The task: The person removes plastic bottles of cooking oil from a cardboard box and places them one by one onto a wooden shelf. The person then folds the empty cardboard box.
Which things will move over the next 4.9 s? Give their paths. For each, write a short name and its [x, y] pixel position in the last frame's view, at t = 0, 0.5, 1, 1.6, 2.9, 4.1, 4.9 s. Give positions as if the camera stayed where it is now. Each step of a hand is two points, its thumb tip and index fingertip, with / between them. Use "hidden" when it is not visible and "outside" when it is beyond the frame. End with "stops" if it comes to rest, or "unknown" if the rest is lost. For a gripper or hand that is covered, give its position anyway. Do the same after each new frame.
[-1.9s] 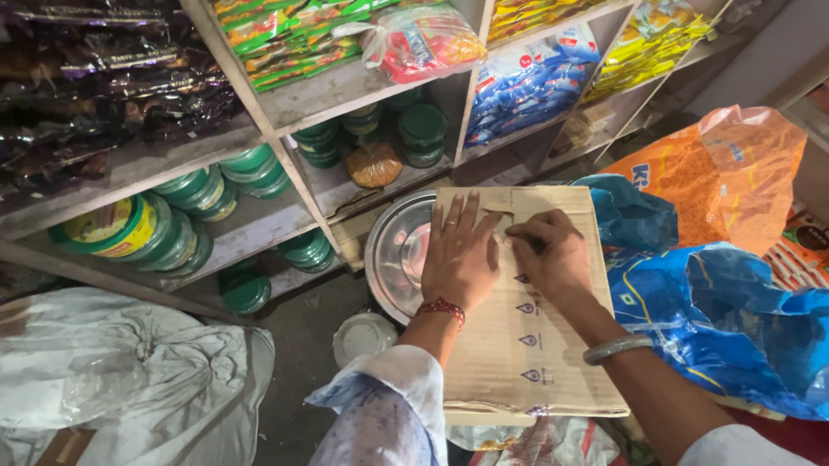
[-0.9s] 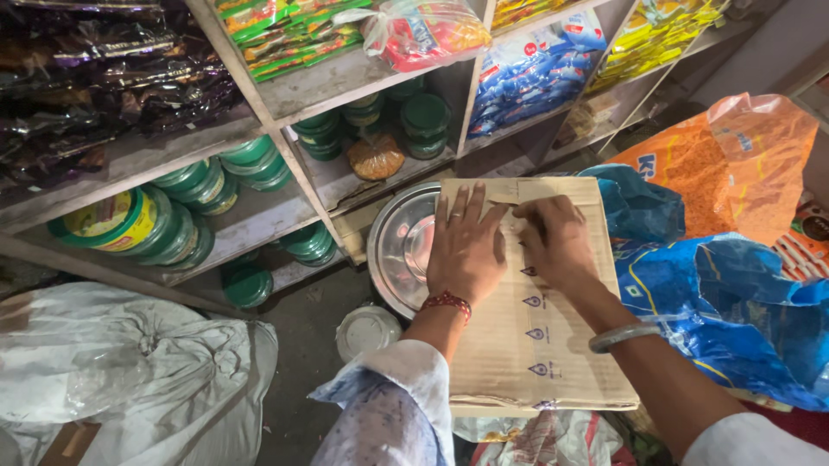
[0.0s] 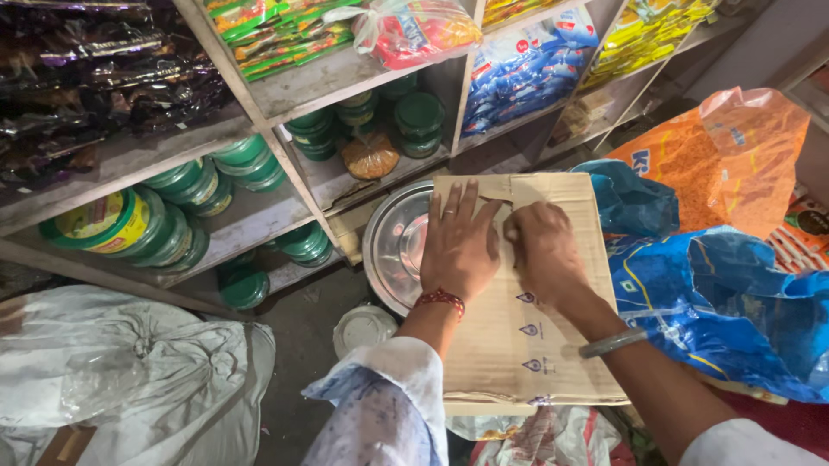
right hand: [521, 244]/[515, 227] [521, 236]/[517, 220] [512, 223]/[515, 216] [521, 223]/[523, 217] [513, 219]/[528, 167] [494, 203]/[488, 179] [513, 238]/[500, 214]

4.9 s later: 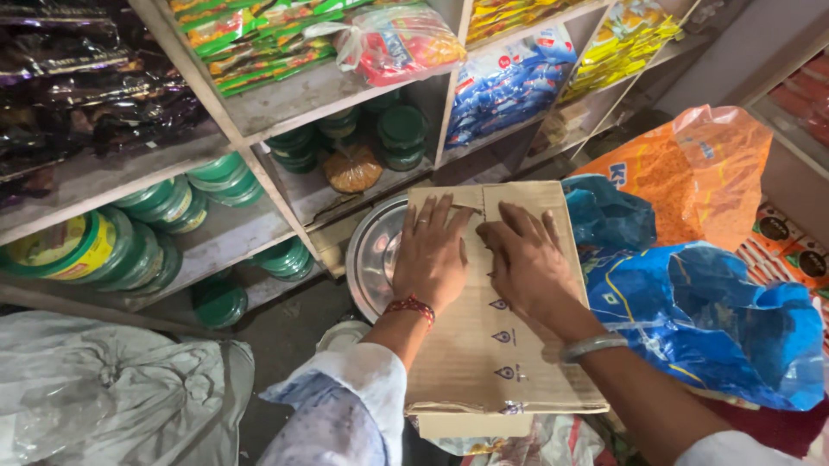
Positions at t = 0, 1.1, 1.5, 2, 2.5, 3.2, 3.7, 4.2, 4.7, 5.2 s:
brown cardboard box: [500, 293] [492, 293] [486, 293] [491, 299] [482, 299] [480, 295] [481, 295] [487, 296] [485, 302] [478, 301]
left hand: [462, 244]/[470, 207] [468, 212]/[481, 188] [453, 187]/[462, 177] [479, 191]/[462, 195] [464, 203]/[449, 197] [461, 208]/[448, 195] [456, 198]/[447, 192] [463, 208]/[451, 191] [447, 214]/[447, 190] [441, 222]/[440, 194]
right hand: [496, 255]/[483, 231] [504, 238]/[501, 214] [498, 229]/[495, 207] [487, 233]/[479, 210] [471, 242]/[476, 234] [453, 252]/[468, 222] [447, 251]/[467, 235] [462, 251]/[473, 244] [459, 247]/[469, 235] [457, 249]/[456, 239]

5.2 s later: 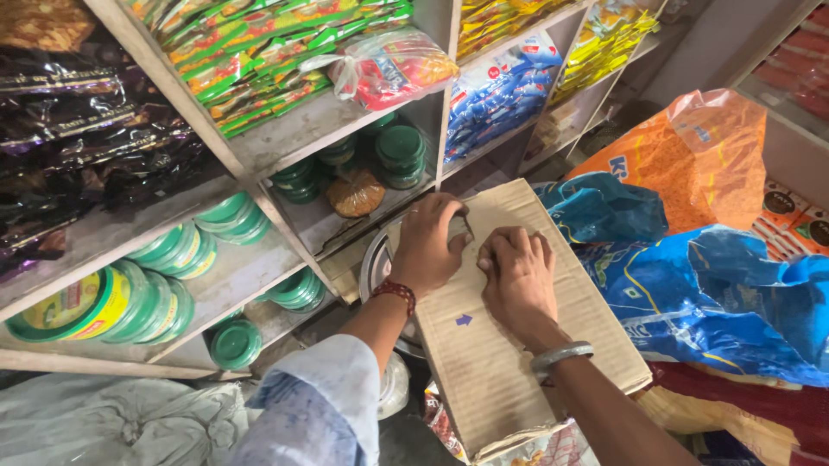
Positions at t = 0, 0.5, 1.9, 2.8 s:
left hand: [467, 238]/[463, 211] [466, 239]/[460, 209] [467, 236]/[464, 213] [494, 262]/[505, 228]
right hand: [486, 263]/[485, 253] [476, 261]/[489, 253] [481, 264]/[480, 256] [523, 238]/[513, 236]

